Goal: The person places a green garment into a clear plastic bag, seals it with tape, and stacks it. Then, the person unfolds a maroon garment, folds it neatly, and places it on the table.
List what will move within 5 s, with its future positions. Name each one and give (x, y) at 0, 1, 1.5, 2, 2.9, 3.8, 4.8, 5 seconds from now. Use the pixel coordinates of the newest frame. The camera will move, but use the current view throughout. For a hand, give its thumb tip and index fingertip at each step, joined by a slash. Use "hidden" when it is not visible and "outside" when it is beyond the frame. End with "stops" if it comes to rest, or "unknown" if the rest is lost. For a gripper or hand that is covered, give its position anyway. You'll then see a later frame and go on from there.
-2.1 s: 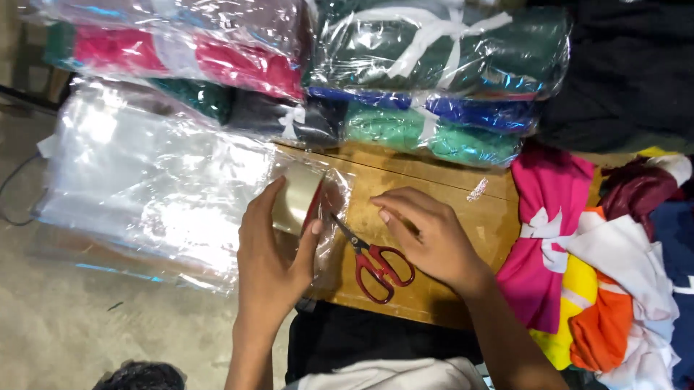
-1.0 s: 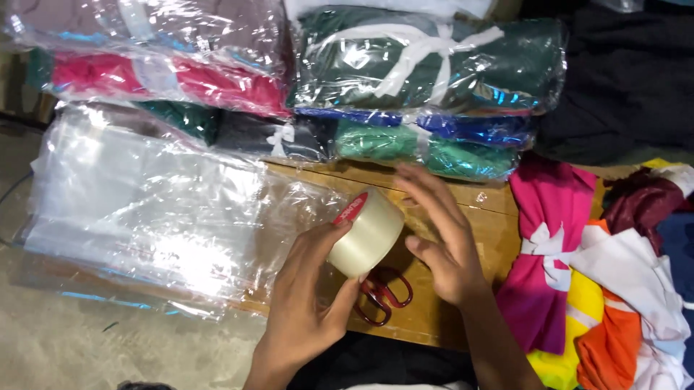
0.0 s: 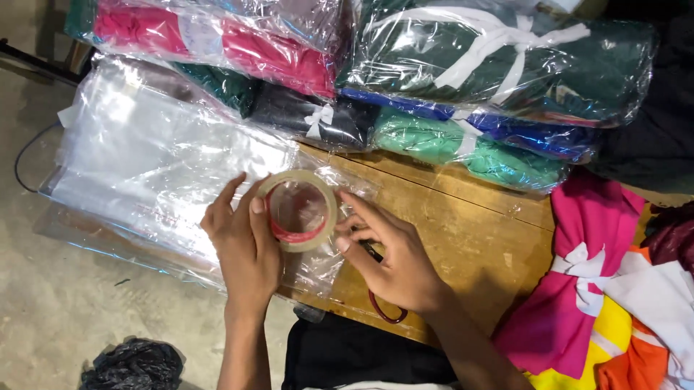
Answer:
red-handled scissors: (380, 284) (312, 250) (284, 219) (289, 209) stops
maroon patterned garment: hidden hidden hidden hidden outside outside (490, 239) (482, 236)
white fabric ribbon: hidden hidden hidden hidden outside outside outside (444, 258)
left hand: (253, 203)/(276, 179) (239, 215)/(258, 189) (260, 221)/(257, 204) (406, 273)/(409, 252) (654, 356)/(674, 319) (684, 351)/(678, 317) (458, 256)/(468, 232) (467, 264)/(462, 242)
right hand: (338, 243)/(340, 190) (324, 213)/(329, 196) (295, 172)/(301, 151) (414, 220)/(406, 210) outside outside (506, 247)/(505, 233) (480, 267)/(478, 265)

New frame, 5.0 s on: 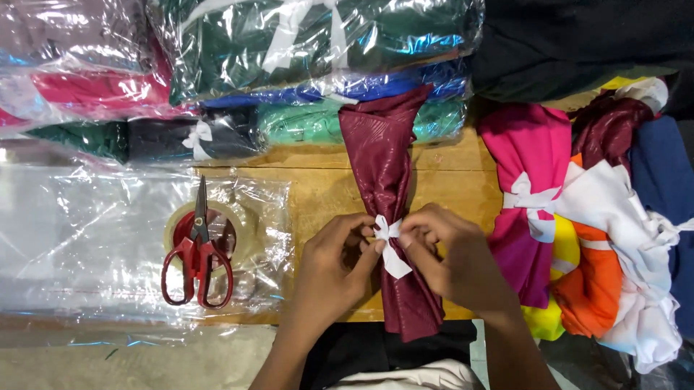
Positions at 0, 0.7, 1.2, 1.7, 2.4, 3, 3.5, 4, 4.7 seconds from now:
white fabric ribbon: (388, 235) (381, 235) (384, 230) (385, 232) (382, 218) (392, 233) (414, 228) (419, 224) (419, 222)
left hand: (382, 244)/(375, 223) (364, 238)/(375, 224) (371, 244)/(375, 254) (360, 236)/(371, 227) (373, 226)/(371, 223) (376, 235)/(378, 233) (340, 226)/(343, 216) (308, 248)/(310, 230) (335, 226)/(327, 224)
right hand: (401, 241)/(401, 239) (392, 249)/(385, 236) (388, 237)/(379, 207) (390, 238)/(386, 225) (398, 239)/(387, 221) (389, 246)/(395, 245) (434, 212)/(440, 219) (452, 212)/(469, 195) (451, 213)/(460, 192)

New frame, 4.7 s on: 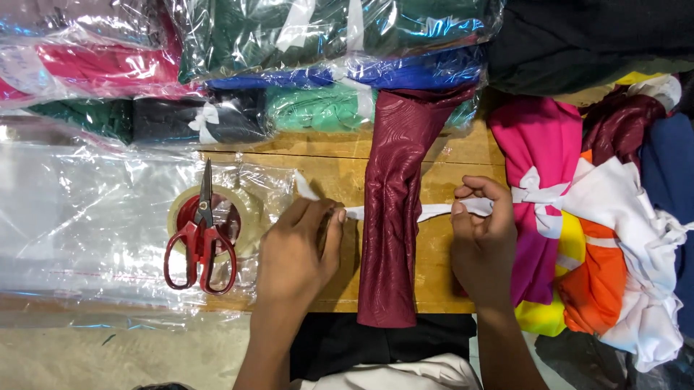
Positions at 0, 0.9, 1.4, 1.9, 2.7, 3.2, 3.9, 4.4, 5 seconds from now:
white fabric ribbon: (428, 211) (296, 218) (296, 218) (296, 218) (296, 218) (296, 218) (296, 218) (424, 218) (414, 219)
left hand: (342, 214)/(334, 212) (382, 213)/(381, 193) (385, 174)/(386, 150) (393, 151)/(390, 133) (381, 149)/(370, 128) (374, 224)/(369, 213) (368, 206)/(363, 191) (326, 254)/(332, 211) (369, 210)/(358, 205)
right hand: (459, 205)/(469, 184) (401, 215)/(400, 181) (411, 171)/(443, 133) (415, 160)/(441, 135) (411, 166)/(416, 145) (401, 223)/(411, 186) (425, 201)/(420, 189) (432, 219)/(441, 217) (437, 237)/(407, 209)

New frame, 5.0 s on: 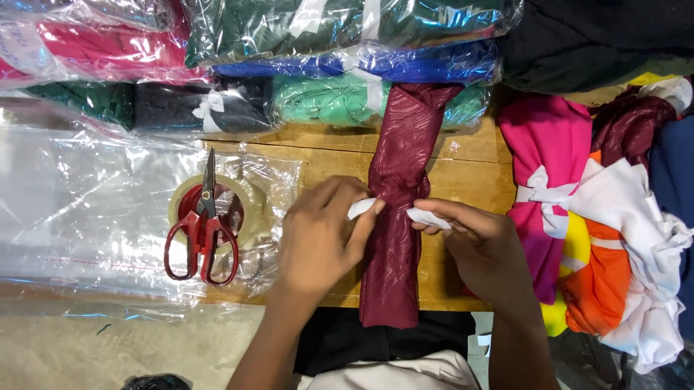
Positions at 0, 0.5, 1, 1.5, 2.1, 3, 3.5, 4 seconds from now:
maroon patterned garment: (396, 203) (396, 203) (404, 204) (412, 205) (414, 204) (411, 204) (410, 201) (403, 193)
white fabric ribbon: (425, 218) (438, 214) (317, 192) stops
left hand: (377, 207)/(367, 202) (350, 192)/(342, 173) (399, 207)/(395, 202) (400, 203)/(379, 175) (401, 206)/(390, 180) (393, 195)/(396, 176) (406, 203)/(401, 156) (407, 191)/(403, 184)
right hand: (445, 236)/(416, 207) (464, 218)/(446, 205) (420, 214)/(418, 214) (433, 222)/(436, 224) (435, 209)/(434, 186) (427, 195)/(442, 168) (414, 208)/(424, 177) (403, 226)/(410, 180)

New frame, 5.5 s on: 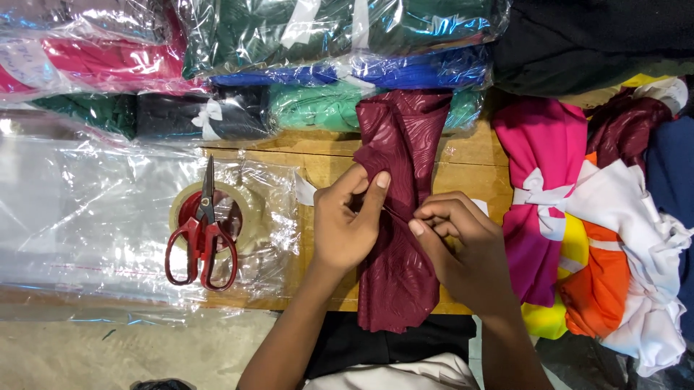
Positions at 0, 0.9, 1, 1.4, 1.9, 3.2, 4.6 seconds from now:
maroon patterned garment: (399, 208) (395, 210) (395, 209) (392, 207) (389, 206) stops
left hand: (384, 175)/(396, 173) (396, 177)/(392, 174) (390, 175)/(390, 172) (365, 176)/(375, 169) (354, 183)/(355, 176) (380, 184)/(374, 176) (365, 182)/(375, 154)
right hand: (415, 221)/(416, 215) (409, 189)/(415, 180) (411, 187)/(416, 180) (405, 198)/(410, 187) (385, 274)/(389, 248) (384, 207)/(393, 204) (407, 197)/(406, 195)

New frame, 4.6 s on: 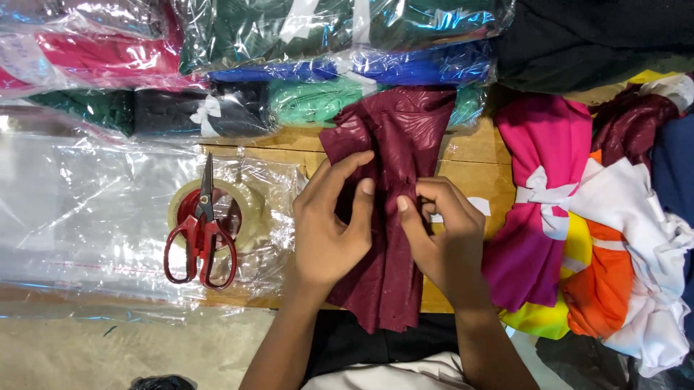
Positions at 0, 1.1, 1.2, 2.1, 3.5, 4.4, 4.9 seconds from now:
maroon patterned garment: (386, 206) (383, 207) (376, 205) (394, 187) (393, 212) (438, 196) (444, 228)
left hand: (364, 180)/(375, 152) (330, 174)/(352, 174) (318, 181)/(339, 174) (267, 146)/(290, 153) (290, 204)/(300, 172) (238, 178)/(212, 164) (229, 224)/(229, 219)
right hand: (407, 195)/(406, 194) (442, 172)/(449, 139) (445, 169)/(450, 141) (505, 182)/(494, 144) (520, 231)/(501, 213) (679, 200)/outside (682, 241)/(688, 210)

